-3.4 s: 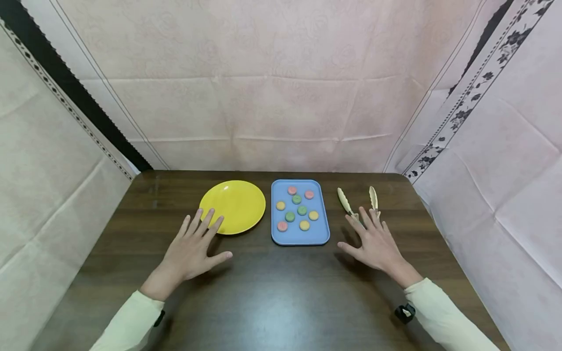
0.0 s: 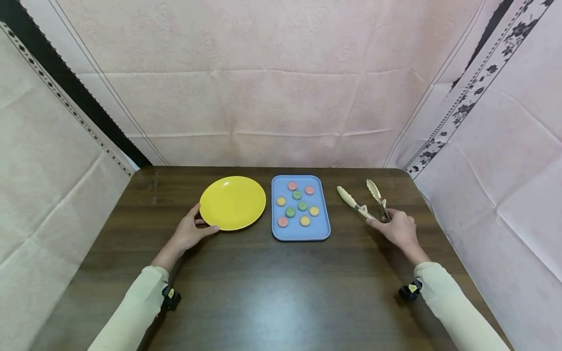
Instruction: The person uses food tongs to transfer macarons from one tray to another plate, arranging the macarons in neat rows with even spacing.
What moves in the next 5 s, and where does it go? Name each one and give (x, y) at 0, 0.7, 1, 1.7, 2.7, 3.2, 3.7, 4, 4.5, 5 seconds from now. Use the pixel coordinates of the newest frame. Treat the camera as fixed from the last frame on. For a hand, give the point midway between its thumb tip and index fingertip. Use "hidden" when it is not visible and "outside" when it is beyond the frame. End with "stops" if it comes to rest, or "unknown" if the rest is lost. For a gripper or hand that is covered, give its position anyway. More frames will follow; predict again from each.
cream food tongs: (362, 210) (374, 211) (367, 216) (350, 227) (340, 231) (340, 231) (330, 215) (312, 206) (281, 196) (258, 194)
yellow macaron: (305, 221) (305, 221) (305, 221) (305, 221) (305, 221) (305, 220) (294, 199) (277, 189) (248, 183) (227, 185)
right hand: (375, 222) (387, 211) (381, 210) (360, 223) (350, 230) (349, 230) (339, 216) (321, 206) (290, 194) (266, 193)

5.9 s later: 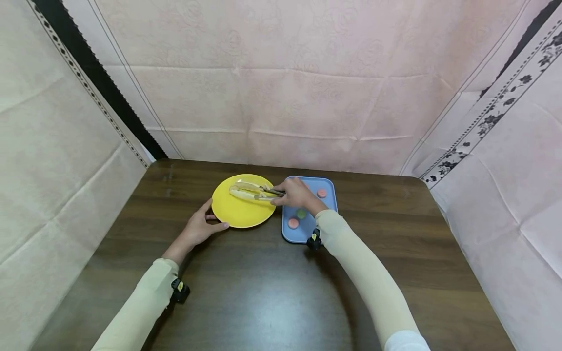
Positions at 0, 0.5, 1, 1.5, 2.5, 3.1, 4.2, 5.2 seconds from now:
cream food tongs: (262, 198) (270, 193) (299, 202) (325, 218) (329, 236) (328, 237) (317, 217) (279, 197)
pink macaron: (293, 223) (293, 223) (293, 223) (293, 223) (293, 223) (294, 222) (283, 200) (252, 184)
right hand: (269, 196) (279, 193) (310, 198) (335, 216) (338, 234) (338, 235) (327, 217) (288, 198)

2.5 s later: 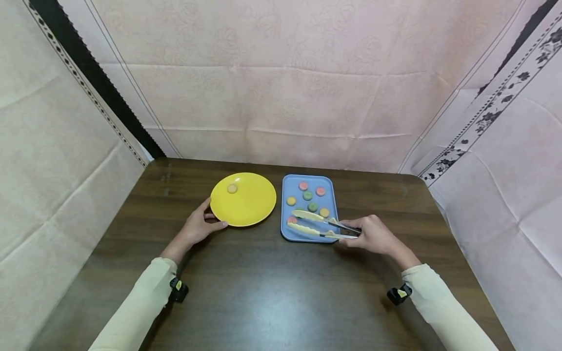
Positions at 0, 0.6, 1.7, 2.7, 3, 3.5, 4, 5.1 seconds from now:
cream food tongs: (328, 234) (326, 235) (315, 215) (278, 195) (272, 195) (270, 197) (286, 197) (332, 224)
pink macaron: (292, 220) (292, 221) (281, 198) (250, 182) (246, 183) (245, 187) stops
right hand: (337, 232) (337, 233) (325, 216) (286, 196) (281, 197) (278, 200) (294, 196) (341, 224)

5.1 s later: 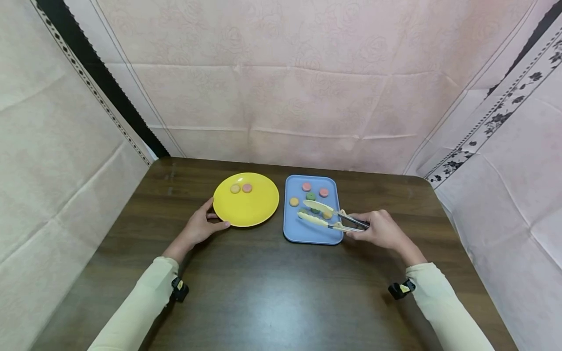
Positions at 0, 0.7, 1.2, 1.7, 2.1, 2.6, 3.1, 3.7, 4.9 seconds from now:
cream food tongs: (335, 226) (335, 230) (334, 230) (333, 224) (316, 207) (296, 198) (288, 197) (286, 198) (352, 219)
green macaron: (303, 212) (303, 212) (303, 213) (300, 206) (284, 188) (267, 181) (261, 183) (257, 186) (257, 187)
right hand: (344, 226) (344, 231) (343, 231) (342, 225) (326, 208) (304, 195) (296, 196) (294, 196) (363, 220)

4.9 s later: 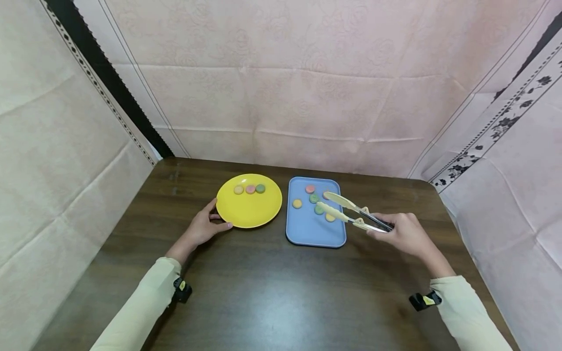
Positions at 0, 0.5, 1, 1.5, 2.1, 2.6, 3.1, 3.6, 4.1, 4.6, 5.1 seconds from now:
cream food tongs: (356, 221) (362, 231) (361, 233) (361, 233) (346, 218) (311, 206) (280, 205) (267, 208) (268, 211) (297, 207) (340, 210)
yellow macaron: (330, 217) (330, 217) (330, 217) (330, 216) (312, 198) (277, 188) (249, 191) (239, 196) stops
right hand: (366, 223) (375, 233) (372, 234) (373, 234) (356, 220) (321, 205) (289, 205) (276, 207) (276, 210) (307, 206) (350, 211)

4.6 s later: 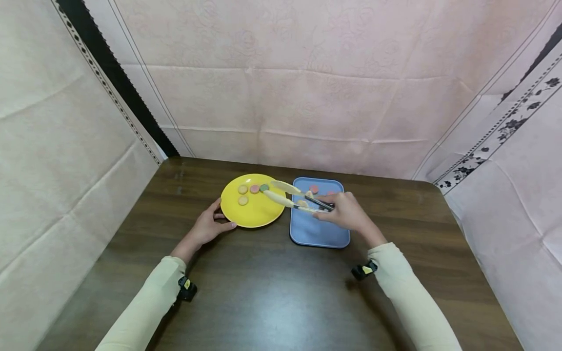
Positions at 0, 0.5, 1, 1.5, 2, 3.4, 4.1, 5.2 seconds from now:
cream food tongs: (301, 207) (344, 211) (359, 219) (358, 225) (356, 228) (353, 228) (341, 216) (291, 207)
green macaron: (323, 210) (323, 210) (323, 210) (323, 210) (323, 210) (323, 209) (309, 196) (262, 193)
right hand: (311, 206) (354, 212) (369, 220) (369, 226) (367, 229) (362, 230) (350, 218) (298, 207)

